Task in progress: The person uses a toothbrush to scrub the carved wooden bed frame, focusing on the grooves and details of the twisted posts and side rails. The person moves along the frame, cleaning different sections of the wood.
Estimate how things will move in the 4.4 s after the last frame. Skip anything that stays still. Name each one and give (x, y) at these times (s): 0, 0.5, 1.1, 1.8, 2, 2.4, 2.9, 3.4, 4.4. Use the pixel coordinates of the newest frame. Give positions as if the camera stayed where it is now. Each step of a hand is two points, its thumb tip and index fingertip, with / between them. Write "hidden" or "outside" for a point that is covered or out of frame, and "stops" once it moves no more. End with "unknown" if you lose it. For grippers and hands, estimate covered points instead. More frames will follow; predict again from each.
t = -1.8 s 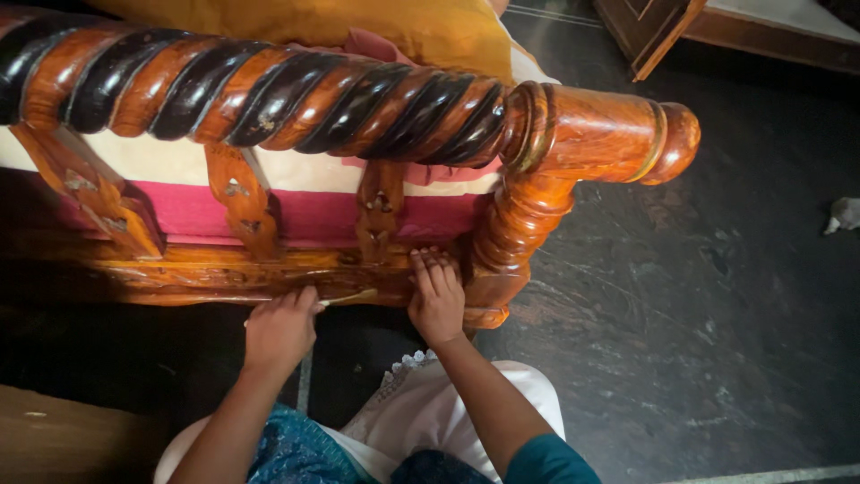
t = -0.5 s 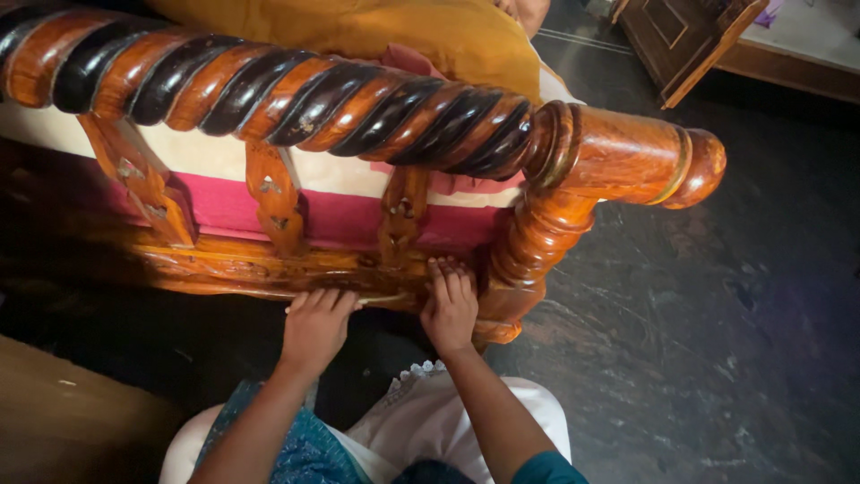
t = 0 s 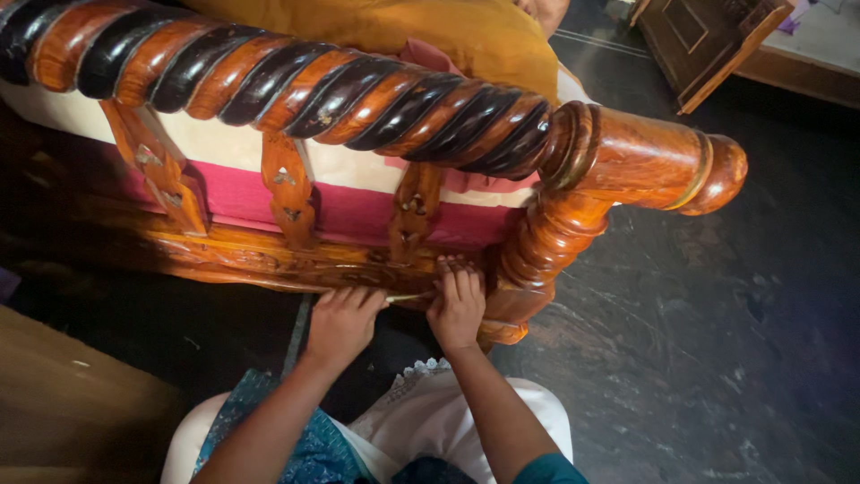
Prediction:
yellow and white toothbrush: (390, 300) (398, 307) (371, 301) (335, 294) (246, 304) (303, 307) (173, 326) (190, 302) (129, 255)
left hand: (380, 305)/(377, 299) (388, 311)/(390, 302) (401, 315)/(404, 306) (322, 307)/(329, 289) (240, 311)/(242, 303) (292, 323)/(296, 306) (176, 328)/(166, 335) (207, 306)/(196, 309) (134, 264)/(139, 269)
right hand: (442, 285)/(441, 257) (439, 285)/(442, 256) (438, 286)/(441, 259) (435, 288)/(439, 258) (433, 287)/(439, 259) (432, 289)/(435, 260) (334, 284)/(330, 248) (321, 273)/(329, 245) (324, 272)/(331, 246)

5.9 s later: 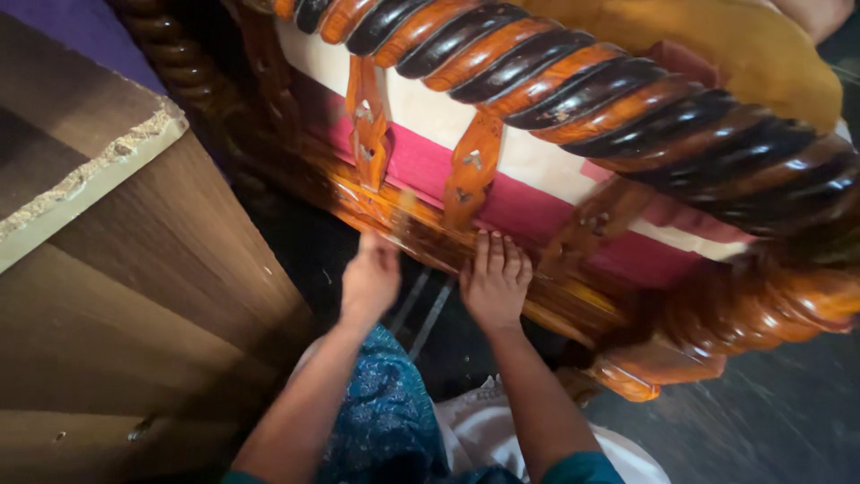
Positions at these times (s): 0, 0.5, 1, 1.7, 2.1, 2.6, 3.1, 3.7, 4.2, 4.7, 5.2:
yellow and white toothbrush: (398, 231) (463, 291) (489, 265) (531, 273) (488, 245) (593, 307) (625, 320) (628, 338) (618, 329) (621, 318) (610, 348)
left hand: (392, 244)/(383, 239) (461, 311)/(459, 297) (486, 208)/(448, 182) (478, 215)/(444, 179) (478, 211)/(442, 176) (477, 208)/(444, 183) (508, 244)/(494, 215) (610, 242)/(570, 205) (603, 241)/(564, 198) (603, 243)/(566, 200) (609, 241)/(575, 204)
right hand: (468, 258)/(486, 230) (468, 318)/(467, 295) (499, 301)/(497, 272) (540, 289)/(535, 269) (504, 276)/(496, 251) (604, 342)/(604, 318) (622, 341)/(628, 319) (617, 349)/(629, 338) (609, 340)/(597, 342) (612, 327)/(608, 335) (604, 353)/(592, 356)

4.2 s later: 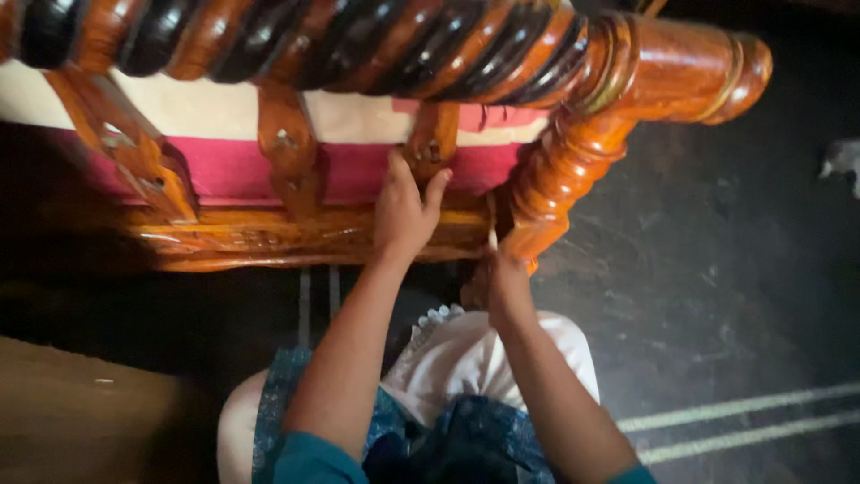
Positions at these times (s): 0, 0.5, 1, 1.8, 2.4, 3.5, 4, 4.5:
yellow and white toothbrush: (493, 239) (491, 229) (494, 259) (456, 278) (458, 237) (449, 221) (451, 210) (446, 236)
left hand: (446, 172)/(394, 146) (447, 174)/(396, 147) (450, 169)/(406, 147) (438, 178)/(407, 146) (415, 187)/(401, 171) (417, 184)/(404, 167) (414, 183)/(401, 170) (416, 189)/(403, 174)
right hand: (490, 252)/(482, 258) (488, 241)/(487, 249) (491, 266)/(484, 273) (454, 281)/(444, 290) (458, 256)/(454, 235) (456, 233)/(444, 217) (462, 225)/(446, 210) (450, 259)/(455, 223)

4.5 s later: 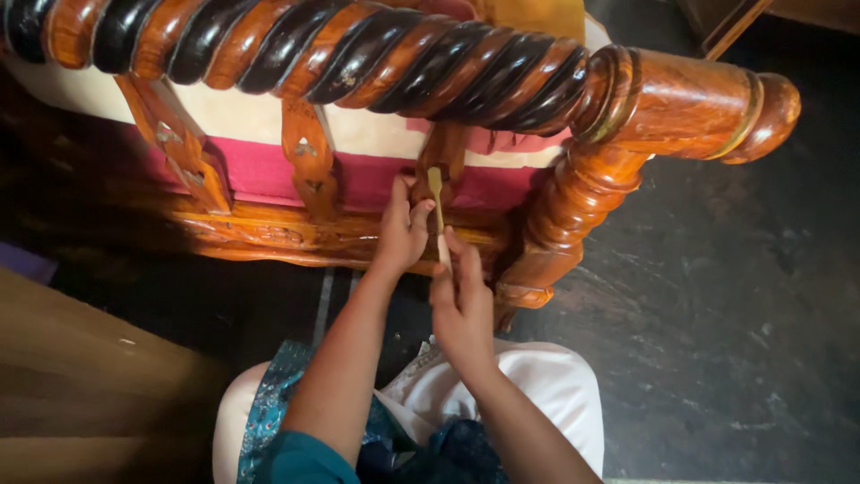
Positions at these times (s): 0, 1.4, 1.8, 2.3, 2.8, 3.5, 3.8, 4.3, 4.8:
yellow and white toothbrush: (442, 242) (392, 202) (397, 200) (385, 184) (409, 148) (431, 125) (361, 196) (468, 125) (504, 115)
left hand: (429, 199)/(418, 184) (392, 211)/(399, 200) (387, 218)/(392, 192) (371, 206)/(382, 182) (397, 162)/(387, 150) (419, 142)/(411, 131) (364, 204)/(355, 196) (459, 147)/(448, 117) (493, 128)/(483, 108)
right hand: (443, 265)/(452, 231) (516, 19)/(547, 60) (525, 19)/(555, 59) (528, 17)/(548, 59) (538, 14)/(550, 56) (545, 13)/(554, 50) (562, 9)/(567, 29) (605, 32)/(614, 60) (602, 28)/(614, 58)

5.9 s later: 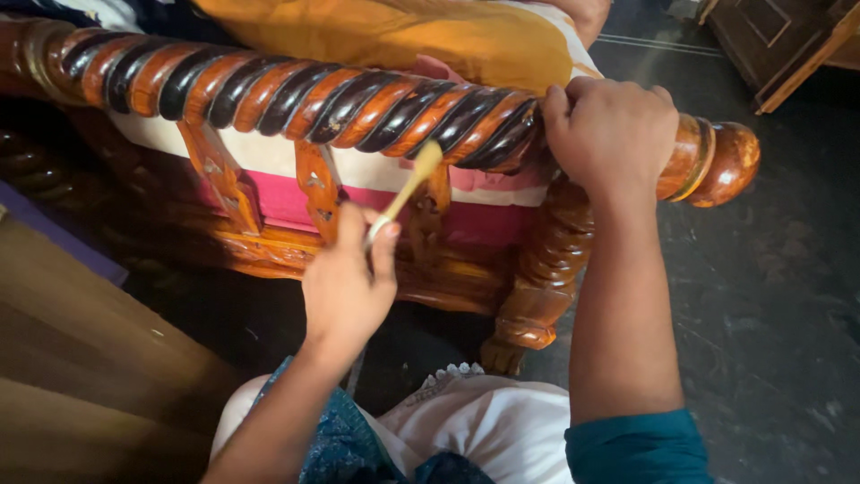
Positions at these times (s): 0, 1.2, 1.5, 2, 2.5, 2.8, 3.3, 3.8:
yellow and white toothbrush: (384, 219) (476, 73) (502, 84) (501, 85) (373, 170) (360, 170) (372, 144) (325, 163)
left hand: (391, 220)/(376, 217) (450, 104)/(474, 84) (480, 99)/(487, 97) (458, 111)/(467, 80) (359, 184)/(343, 166) (341, 189)/(339, 183) (348, 165)/(350, 154) (307, 184)/(301, 182)
right hand: (553, 85)/(573, 107) (555, 84)/(572, 107) (556, 86)/(571, 104) (554, 87)/(571, 106) (544, 88)/(552, 91) (502, 76)/(522, 96) (508, 81)/(526, 101) (511, 80)/(529, 105)

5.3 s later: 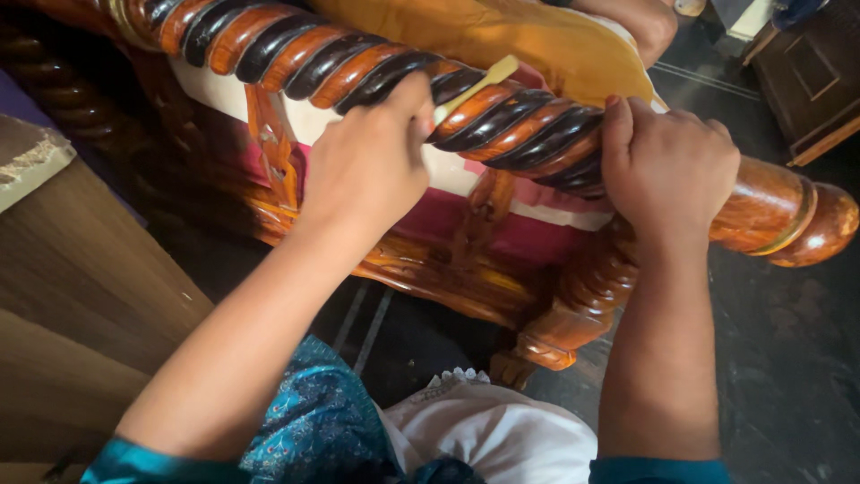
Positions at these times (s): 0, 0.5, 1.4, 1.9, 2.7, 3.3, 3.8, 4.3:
yellow and white toothbrush: (442, 112) (427, 123) (359, 143) (408, 99) (356, 99) (358, 97) (347, 83) (312, 187)
left hand: (409, 130)/(417, 119) (393, 153)/(403, 122) (331, 168)/(330, 156) (389, 124)/(392, 74) (329, 130)/(335, 100) (333, 133)/(335, 96) (331, 122)/(333, 64) (287, 203)/(286, 198)
right hand: (625, 103)/(634, 134) (531, 71)/(545, 102) (525, 76)/(548, 102) (526, 75)/(547, 97) (530, 76)/(555, 108) (489, 65)/(510, 86) (464, 33)/(505, 92) (464, 45)/(490, 83)

